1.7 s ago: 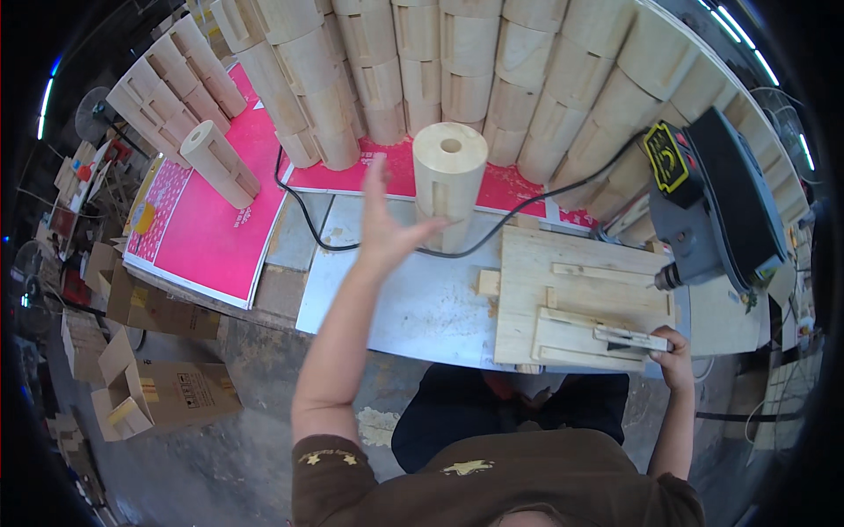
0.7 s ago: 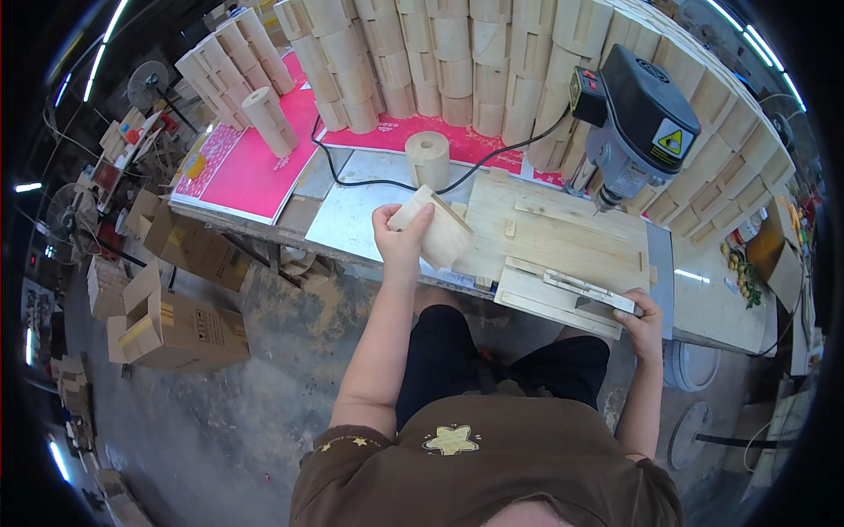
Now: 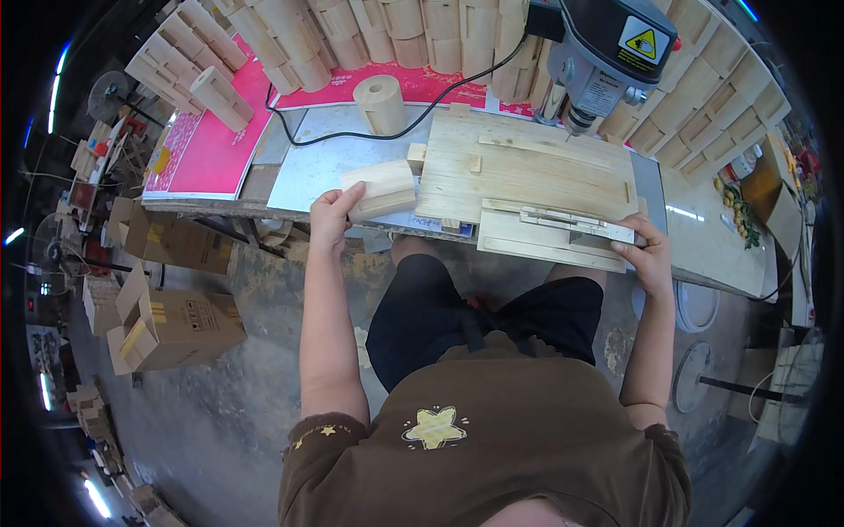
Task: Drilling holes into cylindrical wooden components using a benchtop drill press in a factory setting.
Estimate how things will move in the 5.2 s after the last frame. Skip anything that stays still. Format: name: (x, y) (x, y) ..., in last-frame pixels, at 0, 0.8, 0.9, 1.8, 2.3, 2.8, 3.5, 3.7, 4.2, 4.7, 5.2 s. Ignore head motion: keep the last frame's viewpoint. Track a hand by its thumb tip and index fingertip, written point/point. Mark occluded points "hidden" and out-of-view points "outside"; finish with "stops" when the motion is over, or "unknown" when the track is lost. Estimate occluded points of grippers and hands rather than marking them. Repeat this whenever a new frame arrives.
grooved wooden cylinder: (380, 190) (500, 198) (499, 198) (553, 181) (533, 159) (532, 160) (531, 159) (529, 160) (558, 165) stops
wooden drilling jig: (559, 235) (566, 225) (566, 224) (590, 202) (572, 174) (572, 177) (572, 177) (571, 177) (597, 181) stops
drill press feed lever with red knob: (674, 46) (674, 46) (674, 46) (674, 46) (674, 46) (670, 47) (634, 130) (640, 129) (661, 55) (634, 132) (662, 78)
left hand: (362, 185)/(358, 196) (474, 157)/(469, 186) (474, 156)/(470, 185) (524, 222)/(514, 174) (507, 193)/(502, 151) (505, 193)/(504, 152) (505, 193)/(503, 152) (504, 192)/(502, 153) (534, 198)/(527, 157) unknown
right hand: (611, 246)/(615, 229) (614, 231)/(617, 217) (614, 229)/(617, 214) (609, 195)/(614, 181) (596, 170)/(605, 144) (660, 21)/(652, 32) (622, 160)/(622, 152) (633, 154)/(636, 149) (663, 25)/(666, 36) (627, 160)/(626, 153) (668, 51)/(668, 55)

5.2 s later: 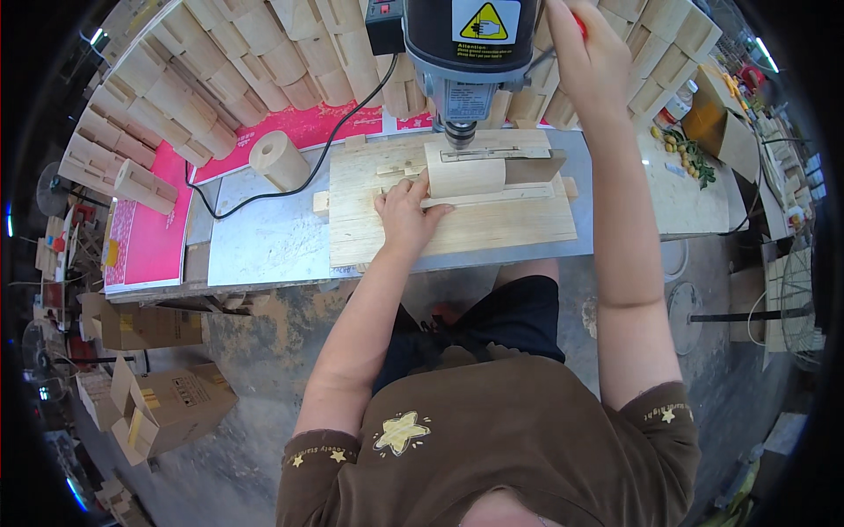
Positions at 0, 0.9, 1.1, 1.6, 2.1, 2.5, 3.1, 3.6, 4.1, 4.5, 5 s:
grooved wooden cylinder: (466, 171) (333, 211) (354, 238) (386, 252) (401, 252) (406, 256) (431, 259) (467, 212) (444, 174) stops
wooden drilling jig: (510, 177) (495, 237) (471, 241) (481, 249) (493, 255) (498, 260) (501, 262) (513, 223) (489, 177) stops
drill press feed lever with red knob: (554, 47) (560, 6) (560, 6) (560, 6) (560, 6) (560, 6) (560, 6) (560, 6) (560, 6) (560, 6) (550, 55)
left hand: (447, 208)/(433, 174) (310, 216)/(312, 218) (318, 223)/(321, 241) (359, 235)/(356, 256) (375, 238)/(364, 261) (378, 246)/(366, 265) (396, 246)/(397, 266) (450, 241)/(433, 212) (427, 213)/(412, 179) (421, 215)/(409, 179) (420, 214)/(407, 180)
right hand: (552, 15)/(557, 19) (550, 229)/(549, 208) (527, 239)/(527, 216) (535, 243)/(534, 222) (552, 251)/(550, 229) (558, 254)/(557, 232) (542, 263)/(541, 239) (534, 217)/(534, 196) (510, 169)/(508, 145) (546, 98)/(549, 66) (552, 11)/(559, 19)

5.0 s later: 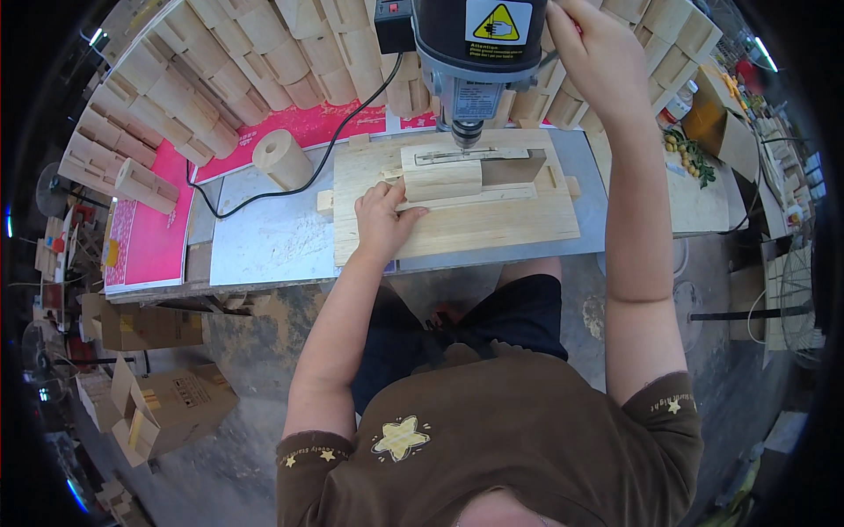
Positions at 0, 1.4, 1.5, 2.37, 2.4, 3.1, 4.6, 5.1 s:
grooved wooden cylinder: (442, 175) (472, 171) (470, 170) (469, 172) (470, 171) (410, 213) (467, 217) (455, 173)
wooden drilling jig: (489, 177) (517, 174) (516, 174) (515, 174) (517, 173) (492, 223) (516, 225) (500, 177)
drill press feed lever with red knob: (551, 55) (556, 68) (550, 91) (549, 43) (547, 37) (562, 5) stops
left hand: (422, 214)/(409, 180) (449, 208)/(437, 173) (449, 208)/(436, 175) (446, 205)/(435, 179) (448, 206)/(437, 178) (391, 244)/(375, 225) (437, 220)/(428, 216) (435, 216)/(414, 175)
right hand: (554, 11)/(560, 20) (567, 31)/(574, 45) (565, 87)/(566, 99) outside/(555, 6) outside/(550, 1) (540, 205)/(536, 191) (539, 218)/(540, 203) (521, 166)/(523, 151)

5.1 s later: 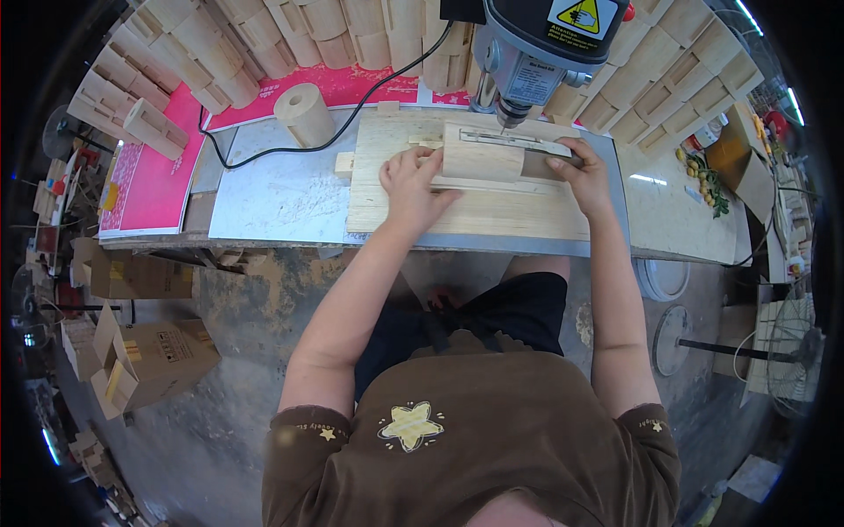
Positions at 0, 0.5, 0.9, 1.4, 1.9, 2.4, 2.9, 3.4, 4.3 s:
grooved wooden cylinder: (483, 155) (476, 152) (479, 152) (476, 152) (484, 153) (505, 155) (505, 155) (507, 156) (218, 208)
wooden drilling jig: (527, 167) (521, 165) (522, 166) (518, 166) (527, 165) (544, 167) (543, 167) (546, 168) (506, 211)
drill press feed lever with red knob: (628, 14) (628, 14) (621, 53) (580, 114) (611, 58) (604, 92) (579, 112) (616, 27) hidden
left hand: (455, 195)/(441, 151) (446, 191)/(436, 152) (448, 191)/(438, 155) (443, 191)/(434, 155) (452, 192)/(443, 154) (470, 192)/(463, 154) (472, 191)/(464, 153) (479, 190)/(466, 155) (241, 198)/(223, 185)
right hand: (549, 160)/(554, 146) (596, 81)/(597, 60) (633, 17)/(627, 22) (570, 150)/(569, 140) (628, 24)/(622, 33) (627, 92)/(617, 96) (571, 150)/(570, 139) outside/(606, 3) (560, 218)/(563, 204)

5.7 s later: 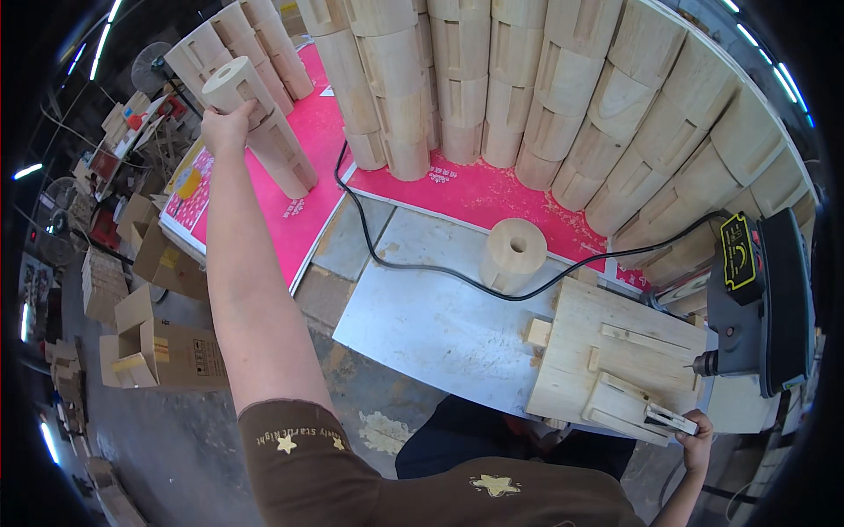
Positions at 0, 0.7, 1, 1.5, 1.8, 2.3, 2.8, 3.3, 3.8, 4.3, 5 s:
grooved wooden cylinder: (513, 256) (513, 256) (513, 250) (503, 252) (567, 307) (593, 384) (598, 404) (629, 418) (635, 391) (634, 342) (631, 345)
wooden drilling jig: (636, 410) (633, 411) (635, 409) (634, 402) (651, 412) (657, 421) (645, 418) (654, 419) (659, 405) (661, 359) (662, 364)
drill press feed lever with red knob: hidden hidden hidden hidden (802, 322) (802, 322) (802, 322) (802, 322) (802, 322) (802, 322) (788, 333)
left hand: (253, 102)/(222, 109) (312, 132)/(265, 117) (529, 282)/(501, 216) (501, 272)/(501, 231) (569, 289)/(556, 271) (588, 366)/(584, 352) (601, 388)/(585, 383) (616, 409)/(604, 415) (605, 420)/(615, 391) (601, 372)/(611, 337) (601, 370)/(611, 350)
right hand: (674, 438)/(684, 424) (671, 437)/(681, 424) (671, 431)/(680, 420) (667, 423)/(675, 414) (683, 436)/(693, 424) (683, 439)/(694, 429) (675, 426)/(683, 415) (671, 419)/(678, 407) (663, 403)/(684, 382) (669, 368)/(686, 352) (803, 288)/(795, 279)

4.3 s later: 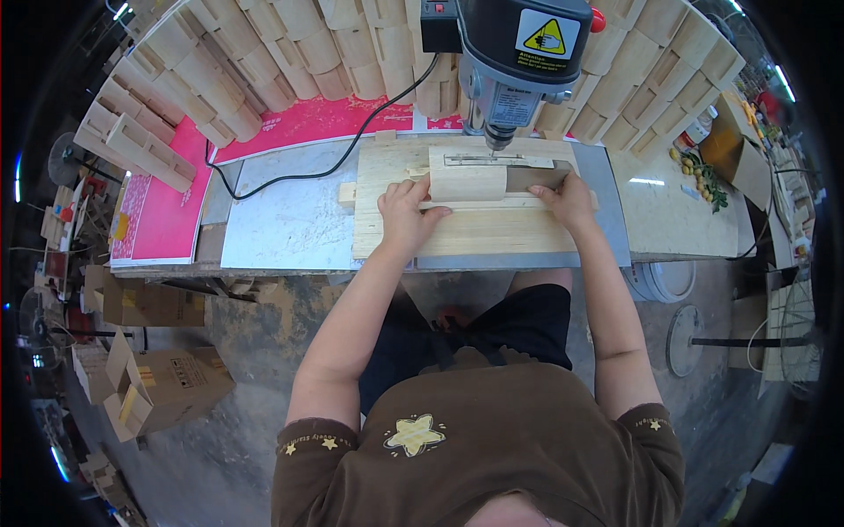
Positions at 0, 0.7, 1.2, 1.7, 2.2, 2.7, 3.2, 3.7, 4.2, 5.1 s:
grooved wooden cylinder: (468, 175) (463, 179) (461, 178) (465, 179) (492, 180) (492, 180) (484, 178) (478, 176) (383, 214) (420, 230)
wooden drilling jig: (513, 182) (511, 184) (508, 184) (511, 184) (538, 185) (538, 185) (531, 183) (531, 184) (505, 226) (510, 242)
drill press feed lever with red knob: (596, 22) (586, 49) (569, 117) (572, 118) (590, 67) (569, 131) (584, 83) (594, 29) stops
left hand: (445, 214)/(432, 176) (441, 211)/(435, 187) (439, 210)/(434, 187) (446, 217)/(435, 181) (468, 211)/(458, 182) (470, 211)/(463, 181) (466, 210)/(455, 178) (472, 205)/(458, 179) (363, 207)/(352, 219) (397, 212)/(387, 238)
right hand: (532, 189)/(554, 171) (584, 4)/(586, 13) (575, 155)/(568, 143) (584, 139)/(580, 139) (596, 24)/(597, 37) (564, 169)/(559, 159) (590, 63)/(587, 77) (549, 123)/(547, 114) (553, 224)/(553, 204) (558, 235)/(558, 218)

